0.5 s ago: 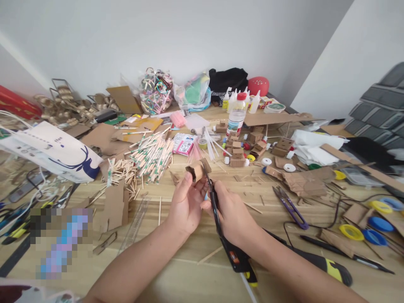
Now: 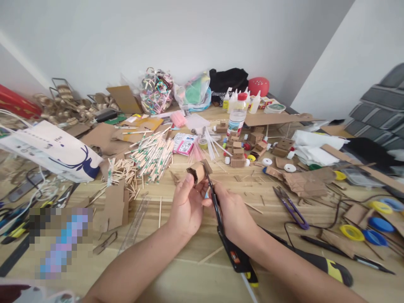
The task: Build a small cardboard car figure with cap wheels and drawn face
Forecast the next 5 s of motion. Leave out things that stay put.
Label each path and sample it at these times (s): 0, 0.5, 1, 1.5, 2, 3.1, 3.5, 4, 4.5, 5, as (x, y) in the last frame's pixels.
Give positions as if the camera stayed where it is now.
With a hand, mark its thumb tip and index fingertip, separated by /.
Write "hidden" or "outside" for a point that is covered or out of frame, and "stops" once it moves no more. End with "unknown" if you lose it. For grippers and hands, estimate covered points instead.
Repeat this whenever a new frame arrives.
small folded cardboard tube: (197, 173) (199, 173) (213, 163) (221, 165) (224, 164) (235, 182) (235, 184) (227, 183) (204, 166) (209, 169)
black-handled scissors: (215, 198) (217, 198) (228, 189) (251, 190) (248, 189) (278, 180) (268, 180) (264, 179) (232, 191) (229, 194)
left hand: (195, 169)/(199, 172) (197, 171)/(201, 170) (211, 158)/(211, 162) (222, 164)/(215, 162) (228, 165)/(222, 161) (236, 192)/(225, 169) (233, 198)/(234, 172) (232, 196)/(224, 172) (202, 167)/(204, 164) (209, 173)/(220, 167)
right hand: (207, 199)/(207, 201) (206, 197)/(213, 204) (208, 185)/(223, 198) (229, 181)/(249, 199) (226, 181)/(250, 198) (233, 190)/(260, 192) (230, 191)/(257, 190) (231, 188)/(259, 189) (213, 194)/(231, 195) (222, 196)/(226, 195)

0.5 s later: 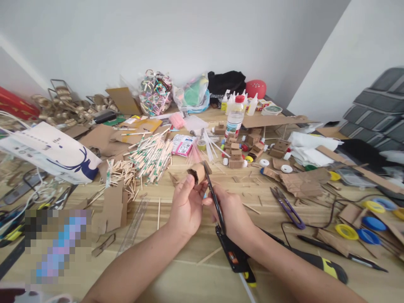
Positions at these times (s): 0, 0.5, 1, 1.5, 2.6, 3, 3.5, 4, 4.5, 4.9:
small folded cardboard tube: (198, 173) (210, 164) (218, 165) (222, 165) (232, 182) (232, 184) (224, 183) (202, 166) (207, 169) (208, 170)
black-handled scissors: (215, 198) (229, 190) (258, 192) (253, 190) (292, 182) (275, 181) (274, 181) (235, 193) stops
left hand: (195, 171)/(199, 170) (209, 159)/(209, 163) (219, 165)/(213, 162) (225, 165)/(220, 162) (233, 191)/(223, 169) (230, 198)/(231, 173) (229, 195)/(221, 173) (200, 168)/(202, 165) (207, 173)/(218, 168) (212, 168)/(216, 167)
right hand: (204, 197)/(211, 204) (207, 185)/(221, 198) (227, 181)/(246, 199) (223, 182)/(247, 198) (230, 190)/(256, 192) (228, 191)/(253, 190) (228, 188)/(255, 189) (211, 194)/(229, 195) (219, 196)/(223, 195) (221, 196)/(226, 195)

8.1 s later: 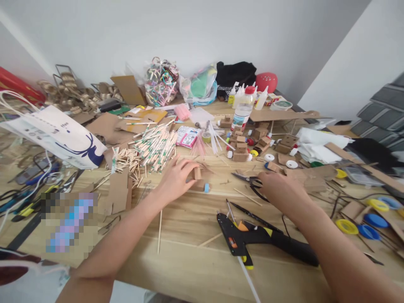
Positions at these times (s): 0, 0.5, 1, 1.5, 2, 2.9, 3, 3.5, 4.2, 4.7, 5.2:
left hand: (194, 179)/(201, 171) (194, 176)/(201, 171) (191, 180)/(192, 171) (195, 187)/(196, 171) (192, 178)/(196, 176) stops
right hand: (257, 183)/(253, 187) (197, 178)/(193, 171) (194, 180)/(192, 175) (196, 181)/(193, 176) (195, 180)/(194, 176) (195, 178)/(194, 176) (196, 178)/(194, 176) (195, 176)/(195, 175) (197, 177)/(195, 176) (245, 182)/(246, 190) (263, 268)/(263, 276)

